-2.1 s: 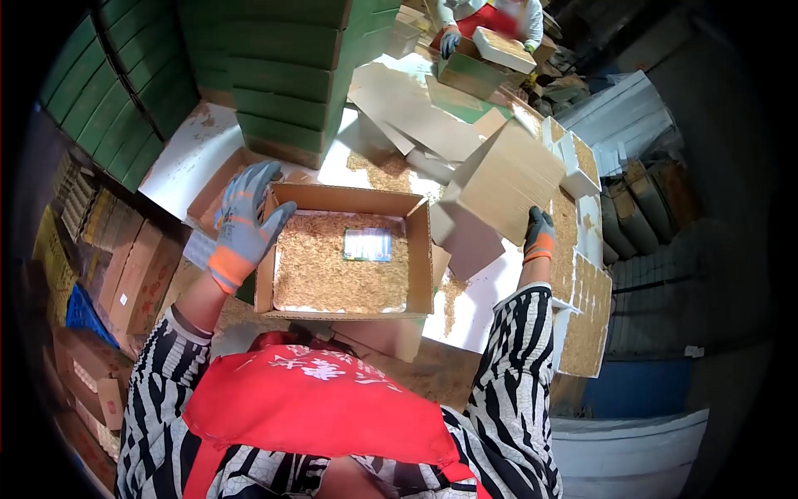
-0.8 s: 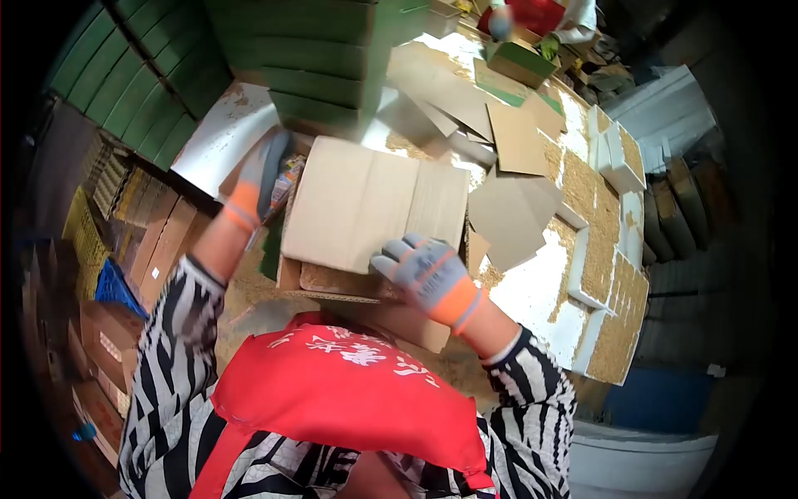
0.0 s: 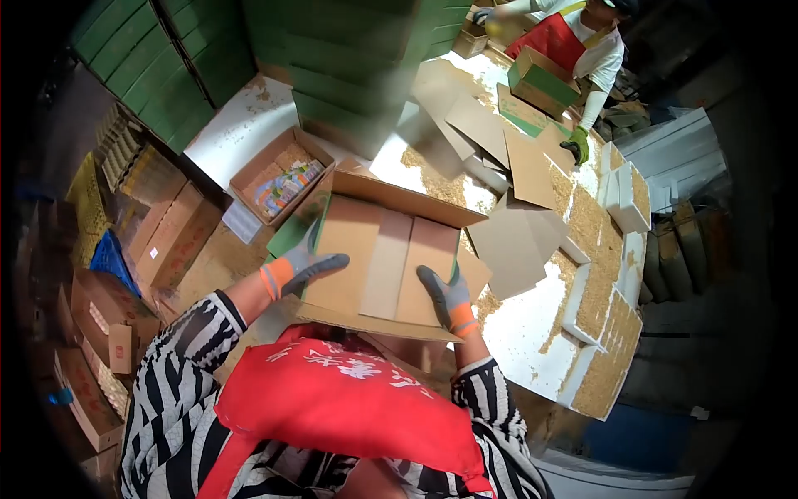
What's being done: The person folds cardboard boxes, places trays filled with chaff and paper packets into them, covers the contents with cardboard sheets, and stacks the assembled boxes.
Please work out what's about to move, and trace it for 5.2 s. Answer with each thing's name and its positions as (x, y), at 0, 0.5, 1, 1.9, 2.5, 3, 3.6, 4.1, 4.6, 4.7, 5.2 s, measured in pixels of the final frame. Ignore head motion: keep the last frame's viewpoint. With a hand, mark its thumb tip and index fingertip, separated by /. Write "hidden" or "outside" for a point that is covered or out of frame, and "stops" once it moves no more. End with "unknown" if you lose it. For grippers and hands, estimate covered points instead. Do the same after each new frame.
green and brown cardboard box: (380, 259) (540, 128) hidden hidden hidden hidden hidden hidden hidden hidden hidden
green and brown cardboard box: (469, 274) (469, 274) (469, 274) (469, 274) (414, 250) (416, 300) (375, 269) (356, 283) (388, 265) (374, 247) (381, 268)
left hand: (343, 258)/(337, 223) (330, 33)/(337, 9) outside outside (322, 181)/(308, 151) (333, 232)/(342, 224) (367, 261)/(350, 218) (340, 241)/(305, 167) (271, 204)/(311, 189) (283, 180)/(310, 183) (305, 197)/(308, 190)
right hand: (420, 269)/(434, 253) (597, 225)/(581, 198) unknown

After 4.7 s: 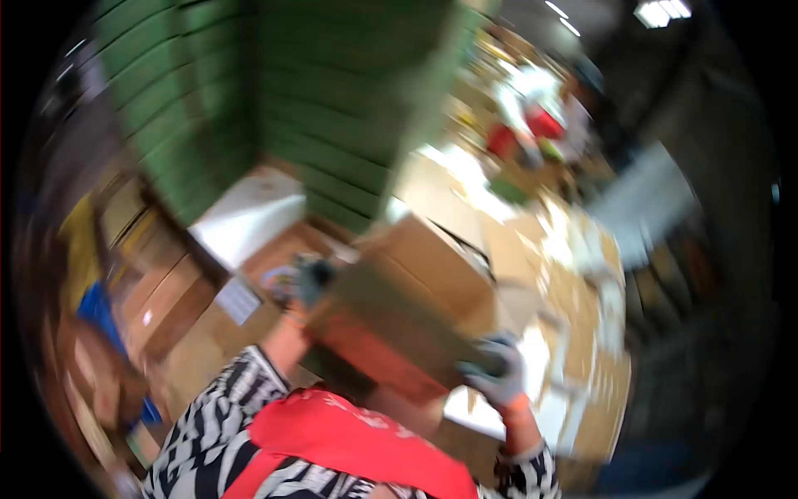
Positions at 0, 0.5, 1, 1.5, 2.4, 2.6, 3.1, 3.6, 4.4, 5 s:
green and brown cardboard box: (399, 312) (382, 335) (370, 332) (384, 331) (389, 381) (413, 336) stops
cardboard cover sheet: (510, 317) (510, 317) (510, 317) (510, 317) (510, 317) (510, 317) (510, 317) (508, 315) (555, 287) (403, 340)
white foam tray of chaff: (578, 351) (578, 351) (563, 374) (523, 411) (446, 337) (422, 332) (405, 341) (396, 344) (396, 344) hidden
colorful paper packet: hidden hidden hidden hidden hidden hidden hidden (289, 276) (369, 267) hidden
left hand: (315, 263)/(337, 266) (325, 280)/(325, 274) (305, 280)/(311, 269) (308, 278)/(321, 266) (361, 284)/(374, 279) (355, 280)/(371, 280) (288, 285)/(280, 275) (286, 280)/(275, 274) (362, 277)/(364, 264) (353, 298)/(365, 296)
right hand: (463, 372)/(473, 355) (549, 374)/(555, 369) (533, 400)/(544, 399) (524, 441)/(535, 439) (496, 373)/(504, 344) (473, 349)/(475, 331) (447, 363)/(463, 363) (505, 334)/(528, 318) (563, 323)/(567, 314) (445, 375)/(435, 361)

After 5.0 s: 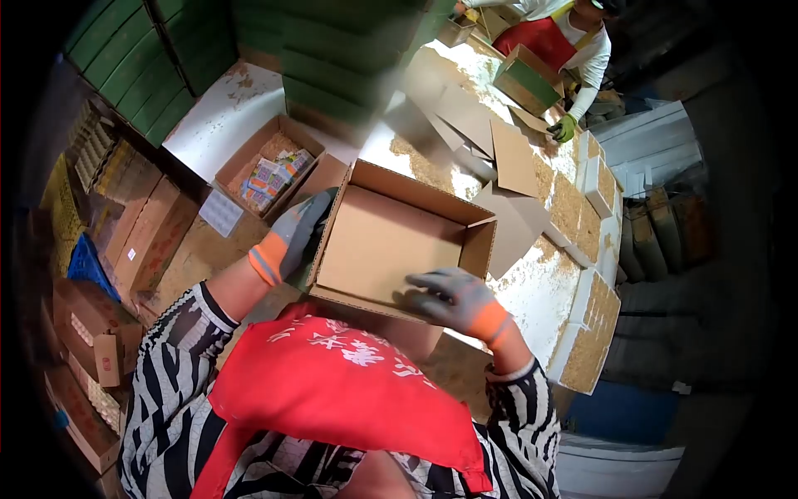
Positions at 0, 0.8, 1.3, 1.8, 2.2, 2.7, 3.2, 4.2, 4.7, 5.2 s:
green and brown cardboard box: (399, 249) (494, 185) hidden hidden hidden hidden hidden hidden hidden hidden
green and brown cardboard box: (324, 181) (324, 181) (324, 181) (324, 181) (324, 181) (384, 251) (448, 228) (398, 252) (395, 245) (403, 265)
left hand: (330, 199)/(345, 195) (413, 114)/(412, 106) unknown
right hand: (435, 294)/(425, 277) (548, 246)/(531, 224) unknown

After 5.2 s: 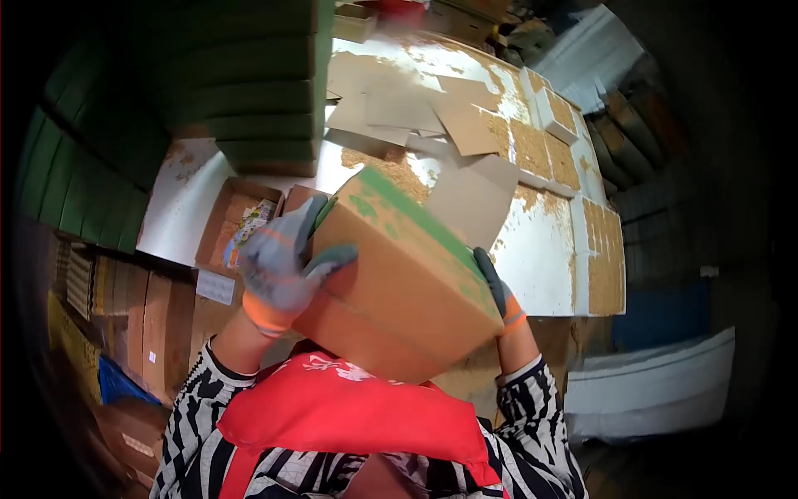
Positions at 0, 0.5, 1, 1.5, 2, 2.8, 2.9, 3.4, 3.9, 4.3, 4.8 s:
green and brown cardboard box: (393, 274) (358, 266) (320, 259) (317, 252) (374, 255) (383, 251) stops
cardboard cover sheet: (474, 202) (474, 202) (474, 202) (474, 202) (474, 202) (474, 202) (474, 202) (474, 199) (484, 202) (532, 186) (523, 178)
white foam tray of chaff: (605, 284) (605, 284) (607, 285) (579, 294) (493, 213) (386, 249) (385, 252) (375, 263) stops
colorful paper packet: hidden hidden hidden hidden hidden hidden hidden hidden hidden (239, 242) (214, 221)
left hand: (335, 242)/(311, 194) (294, 217)/(293, 192) (252, 226)/(256, 215) (240, 223)/(241, 210) (322, 214)/(299, 196) (250, 233)/(239, 231) (253, 236)/(240, 234) (244, 239)/(235, 240) (243, 237)/(226, 239) (233, 235)/(227, 239) (212, 217)/(212, 212)
right hand: (478, 270)/(472, 253) (438, 338)/(448, 304) (592, 307)/(594, 313) (581, 323)/(580, 318) (563, 263)/(560, 234) (442, 271)/(466, 255) (438, 270)/(462, 255) (488, 209)/(501, 190) (502, 210)/(513, 189) (555, 208)/(553, 202) (547, 206)/(547, 201)

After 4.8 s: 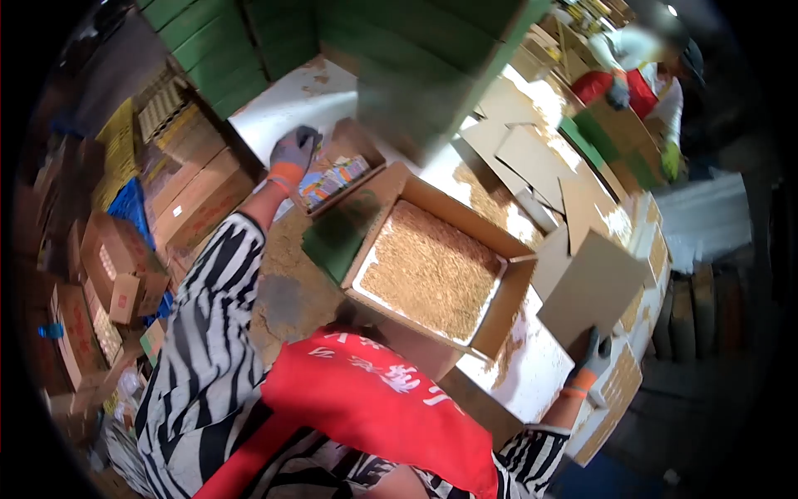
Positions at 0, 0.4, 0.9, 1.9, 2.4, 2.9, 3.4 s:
green and brown cardboard box: (436, 268) (429, 290) (444, 271) (591, 210) hidden hidden hidden
cardboard cover sheet: (592, 289) (464, 248) (438, 277) hidden hidden hidden hidden
left hand: (315, 142)/(318, 139) (384, 225)/(392, 200) (391, 235)/(399, 222) (442, 59)/(447, 25) unknown
right hand: (595, 328)/(597, 323) (494, 320)/(484, 296) (531, 300)/(538, 280) (628, 301)/(620, 272) unknown

